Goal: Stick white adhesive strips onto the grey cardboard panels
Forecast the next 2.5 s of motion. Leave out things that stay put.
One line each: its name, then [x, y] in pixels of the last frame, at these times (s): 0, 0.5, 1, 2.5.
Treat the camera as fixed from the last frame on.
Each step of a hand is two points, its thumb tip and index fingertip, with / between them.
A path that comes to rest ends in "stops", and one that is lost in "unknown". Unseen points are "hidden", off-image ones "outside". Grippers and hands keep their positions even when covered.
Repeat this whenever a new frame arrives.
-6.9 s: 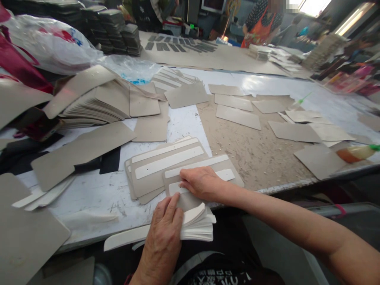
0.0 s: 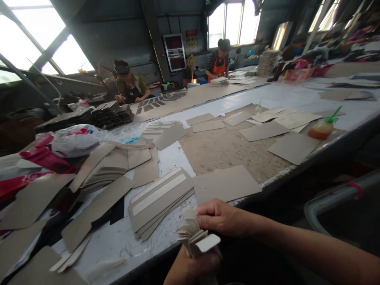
bundle of white strips: [197, 239] [208, 236] [208, 231] [203, 196]
narrow white adhesive strip: hidden [195, 214] [245, 186] [220, 172]
left hand: [217, 262]/[214, 260] [221, 237]/[219, 245] [195, 230]/[203, 219] [193, 197]/[201, 194]
right hand: [195, 223]/[201, 234] [199, 212]/[208, 221] [219, 170]/[225, 176] [201, 176]/[201, 175]

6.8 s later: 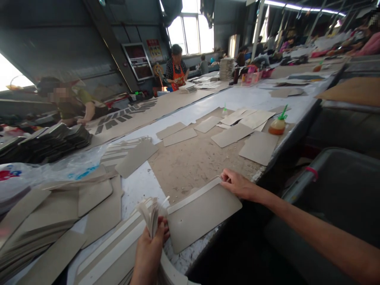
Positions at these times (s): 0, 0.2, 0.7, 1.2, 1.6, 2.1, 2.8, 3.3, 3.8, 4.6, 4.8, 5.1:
bundle of white strips: [152, 220] [149, 222] [135, 243] [122, 281] outside outside hidden hidden outside outside outside outside
grey cardboard panel: [203, 214] [204, 212] [207, 216] [202, 242] [200, 259] [196, 271] [189, 281] [188, 281] [189, 277] [186, 269] [185, 268] [184, 271]
narrow white adhesive strip: [195, 195] [194, 194] [189, 203] [181, 228] [179, 245] [177, 250] [174, 262] [174, 259] [178, 250] [171, 243] stops
left hand: [162, 221]/[162, 220] [161, 221]/[160, 218] [146, 237]/[155, 227] [143, 274]/[142, 273] outside outside unknown
right hand: [222, 184]/[225, 183] [221, 182]/[225, 182] [223, 182]/[230, 179] [215, 194]/[222, 189] [212, 212]/[216, 201] [209, 222]/[208, 221] [205, 222]/[212, 225] [203, 218]/[209, 222] [205, 215]/[214, 221] [199, 208]/[205, 213] stops

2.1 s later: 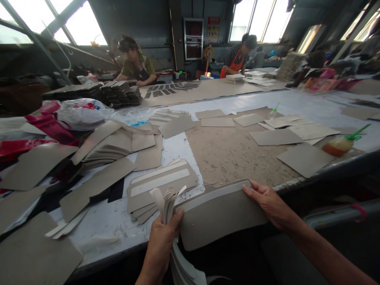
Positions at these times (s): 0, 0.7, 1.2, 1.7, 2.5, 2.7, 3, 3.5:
bundle of white strips: [167, 208] hidden hidden [166, 209] [165, 204] [163, 203] [163, 202] [170, 195]
grey cardboard panel: [221, 215] [214, 218] [211, 219] [209, 220] [212, 214] [212, 213] [211, 215] [215, 207]
narrow white adhesive strip: [214, 194] [207, 201] [205, 201] [206, 199] [206, 191] [206, 190] [206, 192] [209, 185]
right hand: [244, 188]/[239, 189] [243, 185]/[244, 193] [239, 183]/[240, 190] [238, 184]/[243, 193] [234, 177]/[235, 185] [233, 177]/[233, 184] [233, 178]/[234, 186] [236, 172]/[236, 179]

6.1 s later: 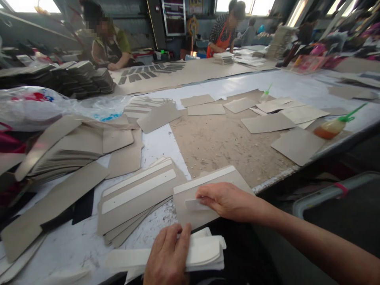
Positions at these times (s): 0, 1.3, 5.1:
bundle of white strips: [196, 252] [198, 235] [194, 214]
grey cardboard panel: [214, 198] [214, 198] [207, 191]
wide white adhesive strip: [205, 204] [210, 195] [210, 191]
left hand: [175, 253]/[188, 226] [176, 241]/[193, 216] [179, 221]/[191, 204]
right hand: [203, 200]/[202, 205] [194, 198]/[191, 197] [249, 198]/[237, 191]

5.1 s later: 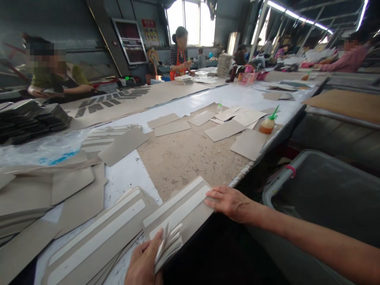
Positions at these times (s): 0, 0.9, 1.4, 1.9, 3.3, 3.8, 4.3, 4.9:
bundle of white strips: [167, 244] [120, 203] [93, 257] [84, 279] outside [210, 281] [126, 263] [89, 283]
grey cardboard panel: [181, 212] [172, 229] [171, 250] outside outside [164, 245] [184, 225] [175, 233]
narrow white adhesive strip: [173, 200] hidden hidden hidden hidden [159, 213] [179, 204] [168, 206]
wide white adhesive strip: [181, 212] hidden hidden hidden hidden [160, 238] [182, 221] [169, 230]
left hand: [151, 260]/[163, 234] [159, 207]/[153, 198] [144, 248]/[143, 240] [130, 266]/[140, 257] outside/[112, 264] [186, 272]/[195, 236] [134, 254]/[134, 254] [113, 263]/[118, 247]
right hand: [216, 206]/[206, 203] [144, 197]/[148, 196] [178, 216]/[168, 201] [162, 252]/[161, 238] [161, 246]/[158, 247] [194, 215]/[192, 224] [208, 207]/[204, 209] [201, 201]/[194, 201]

